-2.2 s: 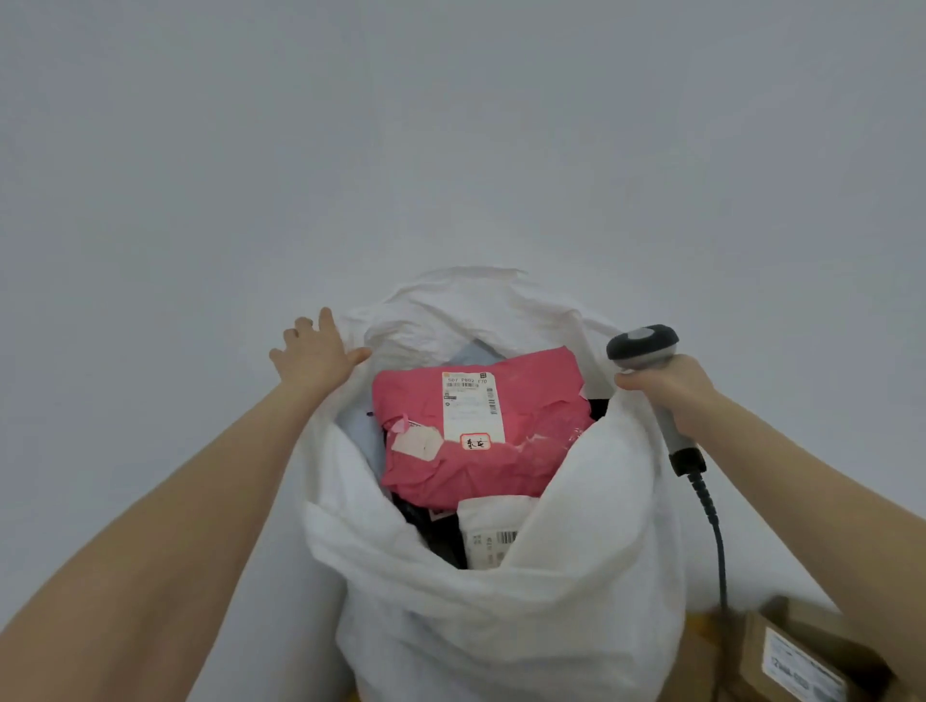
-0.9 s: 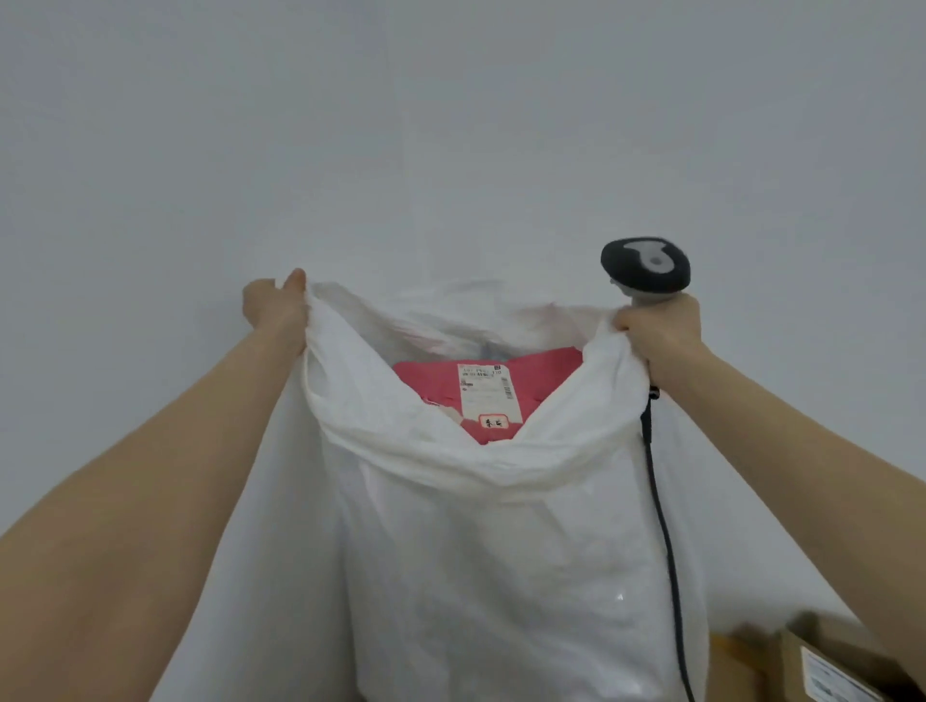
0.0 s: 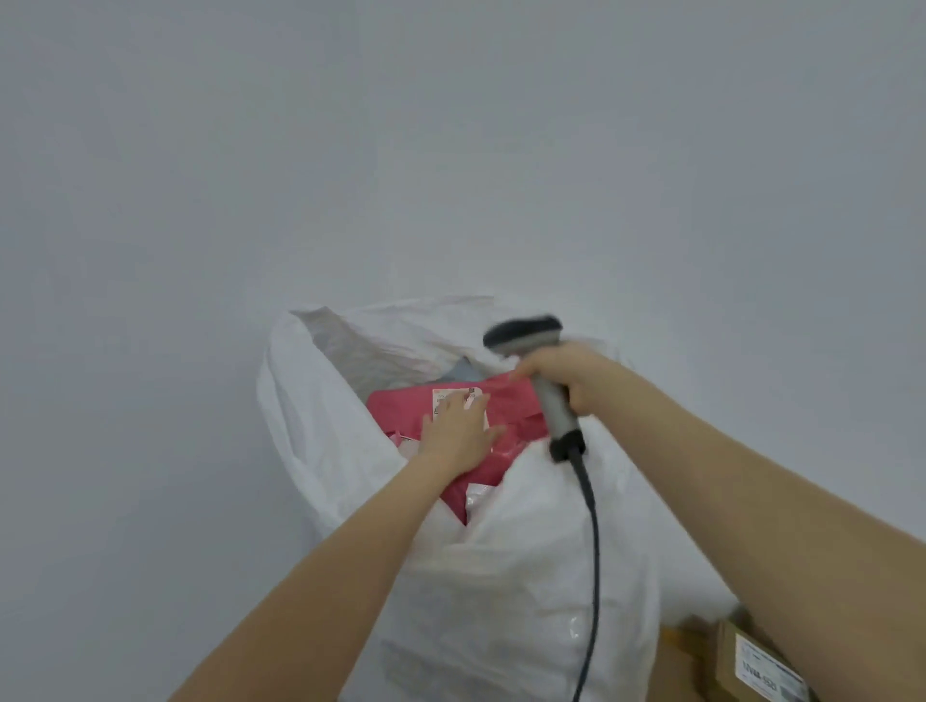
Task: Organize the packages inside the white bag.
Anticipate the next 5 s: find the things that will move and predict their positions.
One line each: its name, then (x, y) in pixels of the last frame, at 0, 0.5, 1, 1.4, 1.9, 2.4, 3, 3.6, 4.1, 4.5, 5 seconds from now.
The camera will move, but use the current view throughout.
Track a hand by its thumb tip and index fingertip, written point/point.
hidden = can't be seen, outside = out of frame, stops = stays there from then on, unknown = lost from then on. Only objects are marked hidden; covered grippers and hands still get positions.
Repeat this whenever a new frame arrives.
handheld barcode scanner: (530, 344) (545, 355) (585, 403) (573, 377) (582, 415) (562, 344) (559, 384) (592, 393) (639, 432) (692, 421) outside
pink plastic mailer: (460, 427) (453, 441) (449, 432) (459, 418) (454, 419) (462, 430) (449, 442) (443, 427) (434, 425) (435, 417) (448, 397)
left hand: (502, 427)/(485, 395) (488, 471)/(477, 420) (474, 436)/(471, 408) (538, 455)/(530, 420) (490, 509)/(466, 447) (523, 424)/(508, 384) (496, 439)/(490, 419) (448, 461)/(434, 427) (534, 524)/(513, 468) (572, 462)/(541, 427) (794, 545)/(759, 483)
right hand: (512, 384)/(522, 372) (524, 385)/(537, 376) (563, 430)/(571, 418) (547, 405)/(551, 396) (553, 446)/(560, 436) (532, 366)/(540, 366) (534, 403)/(547, 398) (562, 412)/(572, 408) (605, 451)/(617, 454) (653, 437)/(669, 443) (911, 616)/outside

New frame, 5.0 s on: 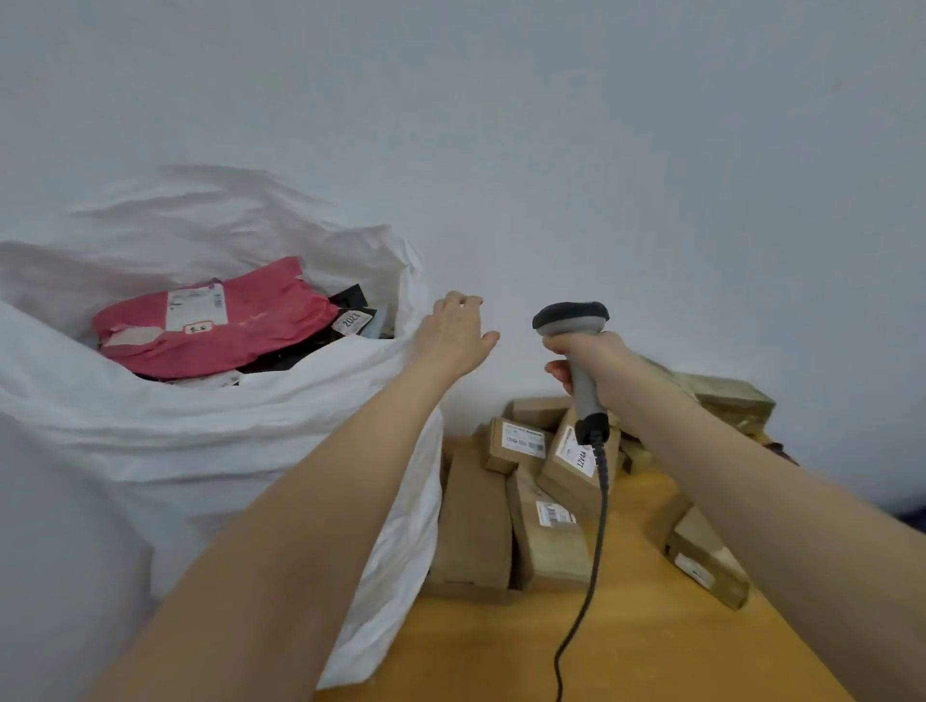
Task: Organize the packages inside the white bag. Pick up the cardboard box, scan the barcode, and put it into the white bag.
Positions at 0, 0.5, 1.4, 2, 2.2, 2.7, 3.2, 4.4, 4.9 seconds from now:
handheld barcode scanner: (573, 326) (773, 422) (791, 474) (811, 435) (811, 429) (803, 476) (789, 536) (785, 473) (792, 476)
taped cardboard box with white label: (712, 553) (712, 553) (700, 508) (706, 433) (699, 431) (696, 483) (695, 561) (641, 476) (640, 479)
left hand: (494, 327)/(475, 294) (681, 432)/(648, 409) (653, 463)/(647, 485) (673, 400)/(660, 418) (666, 421)/(653, 423) (707, 512)/(660, 504) (683, 515)/(651, 527) (640, 482)/(596, 472) (639, 484)/(595, 474)
right hand: (544, 343)/(556, 349) (737, 433)/(748, 444) (770, 481)/(772, 490) (778, 435)/(769, 444) (780, 428)/(769, 434) (769, 470)/(774, 478) (762, 534)/(757, 545) (760, 493)/(765, 506) (764, 496)/(773, 514)

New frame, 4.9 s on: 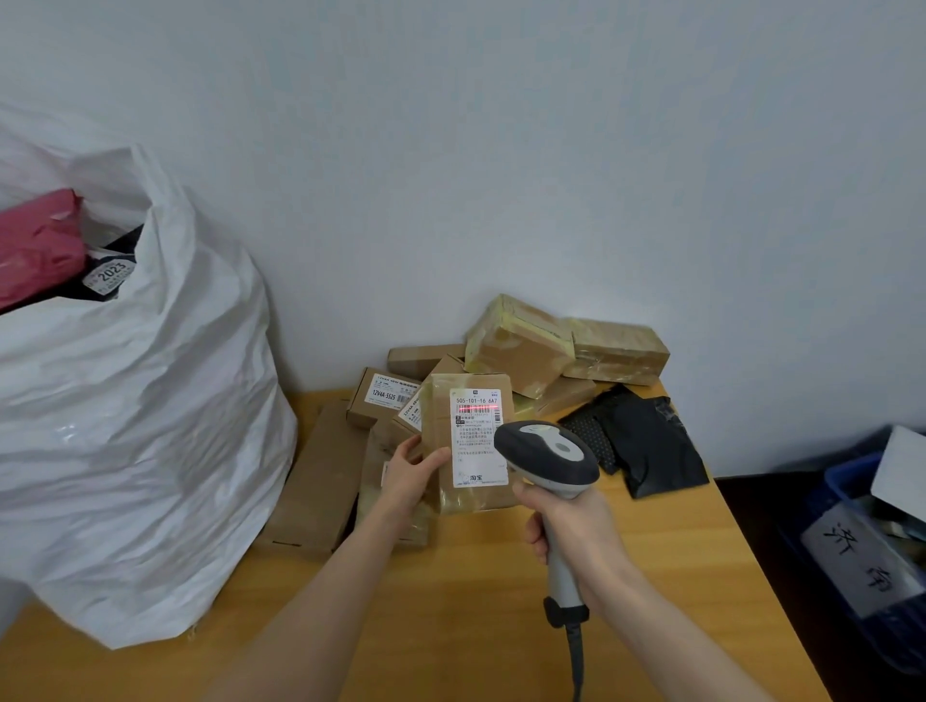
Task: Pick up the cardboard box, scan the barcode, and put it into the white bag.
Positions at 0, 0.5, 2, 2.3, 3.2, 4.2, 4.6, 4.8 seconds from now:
handheld barcode scanner: (548, 466) (535, 413) (79, 143) (123, 147) (522, 342) (441, 396) (428, 419) (429, 421)
taped cardboard box with white label: (472, 441) (455, 407) (37, 241) (26, 228) (6, 219) stops
cardboard box labeled 12V4A: (418, 405) (418, 405) (418, 405) (418, 405) (418, 405) (372, 372) (377, 387) (379, 385)
left hand: (450, 453)/(421, 438) (433, 417)/(407, 405) (33, 239)/(28, 206) (38, 206)/outside (439, 364)/(409, 349) (325, 395)/(320, 389) stops
right hand: (511, 488)/(515, 509) (500, 436)/(503, 445) (53, 168)/(64, 173) (101, 174)/(109, 179) (496, 359)/(501, 364) (415, 416)/(424, 430) (403, 446)/(416, 466) (404, 448)/(416, 467)

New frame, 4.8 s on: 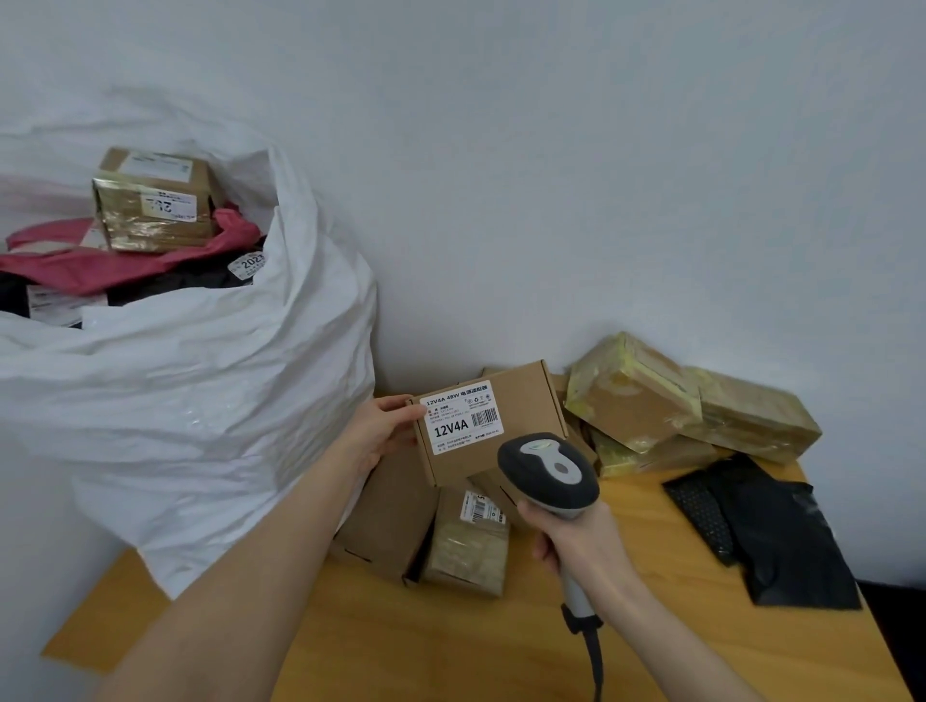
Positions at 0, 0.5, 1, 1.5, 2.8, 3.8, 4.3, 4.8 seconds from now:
handheld barcode scanner: (550, 482) (443, 285) (333, 214) (367, 225) (581, 436) (563, 472) (574, 497) (619, 447)
cardboard box labeled 12V4A: (491, 423) (357, 238) (186, 207) (243, 225) (244, 243) stops
flat cardboard box with 010 label: (496, 489) (496, 489) (496, 489) (496, 489) (524, 457) (498, 470) (521, 467) (519, 418)
left hand: (427, 413)/(419, 404) (264, 240)/(256, 232) (115, 173)/(103, 189) (267, 238)/(249, 205) (503, 445)/(487, 443) (452, 468)/(418, 449) (487, 470)/(470, 469) (454, 375)/(459, 385)
right hand: (517, 507)/(529, 535) (409, 311)/(413, 333) (298, 237)/(306, 249) (340, 243)/(343, 253) (553, 443)/(559, 452) (532, 476)/(540, 482) (547, 499)/(560, 501) (576, 458)/(579, 458)

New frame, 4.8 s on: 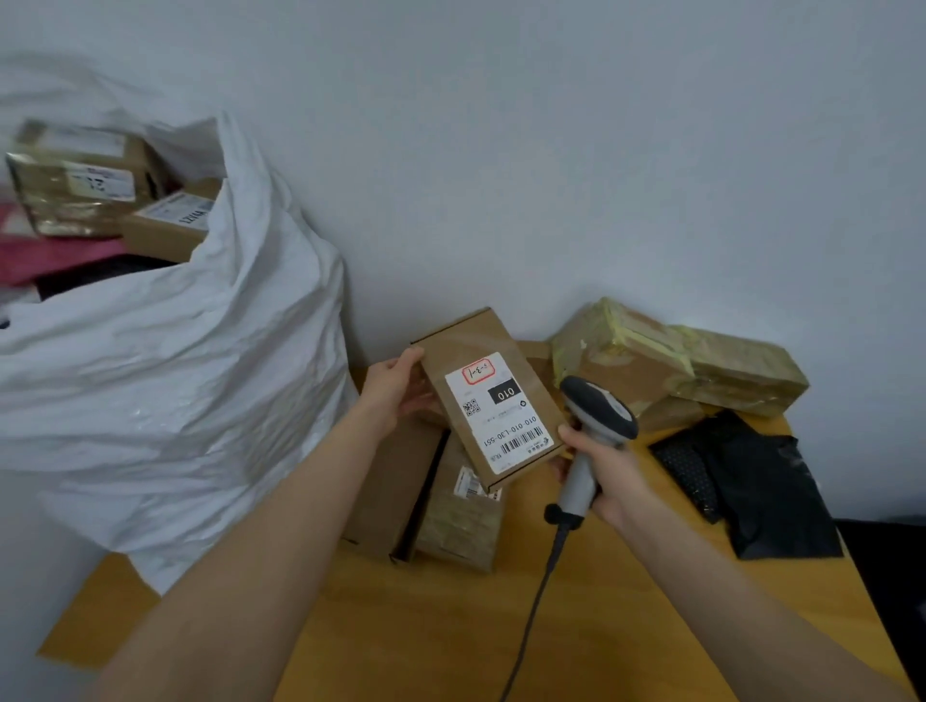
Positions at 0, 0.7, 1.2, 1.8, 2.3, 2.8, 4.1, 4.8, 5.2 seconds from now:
handheld barcode scanner: (598, 418) (559, 472) (547, 492) (507, 367) (297, 167) (361, 213) (524, 463) (572, 414) (557, 388)
flat cardboard box with 010 label: (489, 397) (469, 357) (465, 359) (422, 258) (43, 78) (181, 183) stops
taped cardboard box with 010 label: (464, 510) (464, 510) (464, 510) (464, 510) (464, 510) (464, 510) (465, 483) (484, 415) (465, 403)
left hand: (424, 353)/(430, 362) (446, 401)/(434, 378) (442, 401)/(426, 376) (393, 311)/(382, 287) outside (135, 129)/(129, 156) (465, 463)/(438, 465) (428, 434)/(446, 414) (441, 387)/(432, 366)
right hand: (553, 433)/(556, 432) (521, 498)/(527, 517) (511, 521)/(517, 551) (468, 397)/(477, 406) (256, 201)/(265, 220) (332, 243)/(335, 257) (494, 465)/(501, 479) (536, 402)/(531, 424) (503, 414)/(520, 408)

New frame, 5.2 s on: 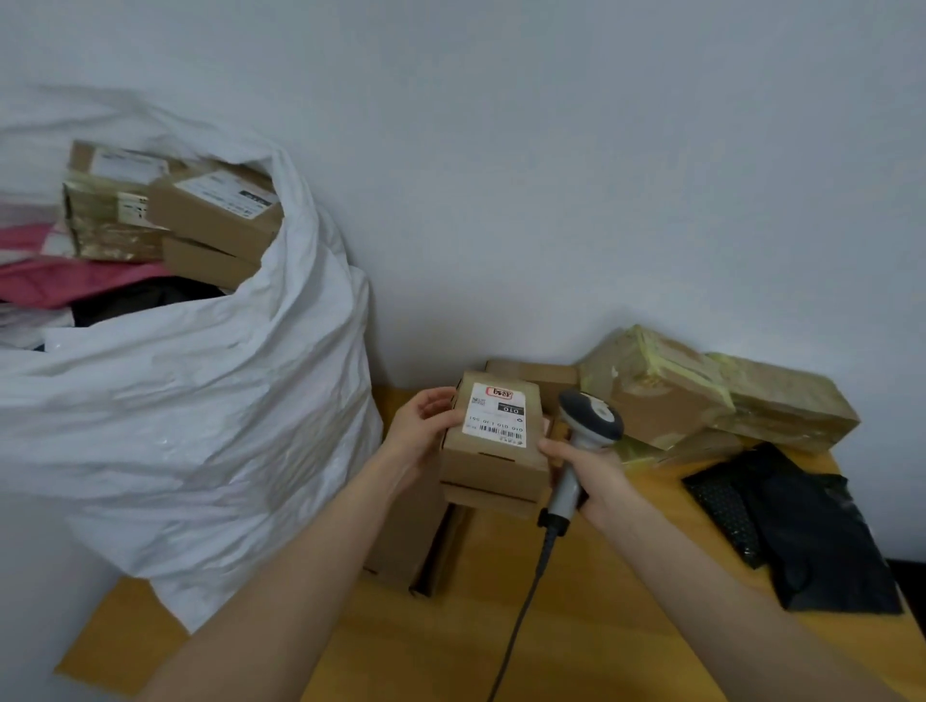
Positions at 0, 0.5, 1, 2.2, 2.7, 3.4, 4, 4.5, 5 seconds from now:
handheld barcode scanner: (590, 424) (581, 419) (549, 505) (559, 520) (572, 519) (575, 517) (489, 306) (190, 197) (151, 197)
taped cardboard box with 010 label: (496, 441) (493, 430) (478, 410) (483, 402) (504, 397) (509, 395) (399, 255) outside outside
left hand: (468, 418)/(459, 396) (465, 439)/(452, 403) (454, 434)/(435, 408) (455, 426)/(436, 400) (476, 422)/(457, 396) (478, 417)/(460, 390) (362, 302)/(346, 277) outside (41, 279)/(49, 268)
right hand: (533, 450)/(551, 443) (537, 444)/(546, 437) (510, 532)/(521, 553) (519, 546)/(524, 575) (530, 547)/(541, 586) (536, 548)/(548, 579) (447, 339)/(453, 355) (143, 232)/(162, 254) (119, 225)/(129, 240)

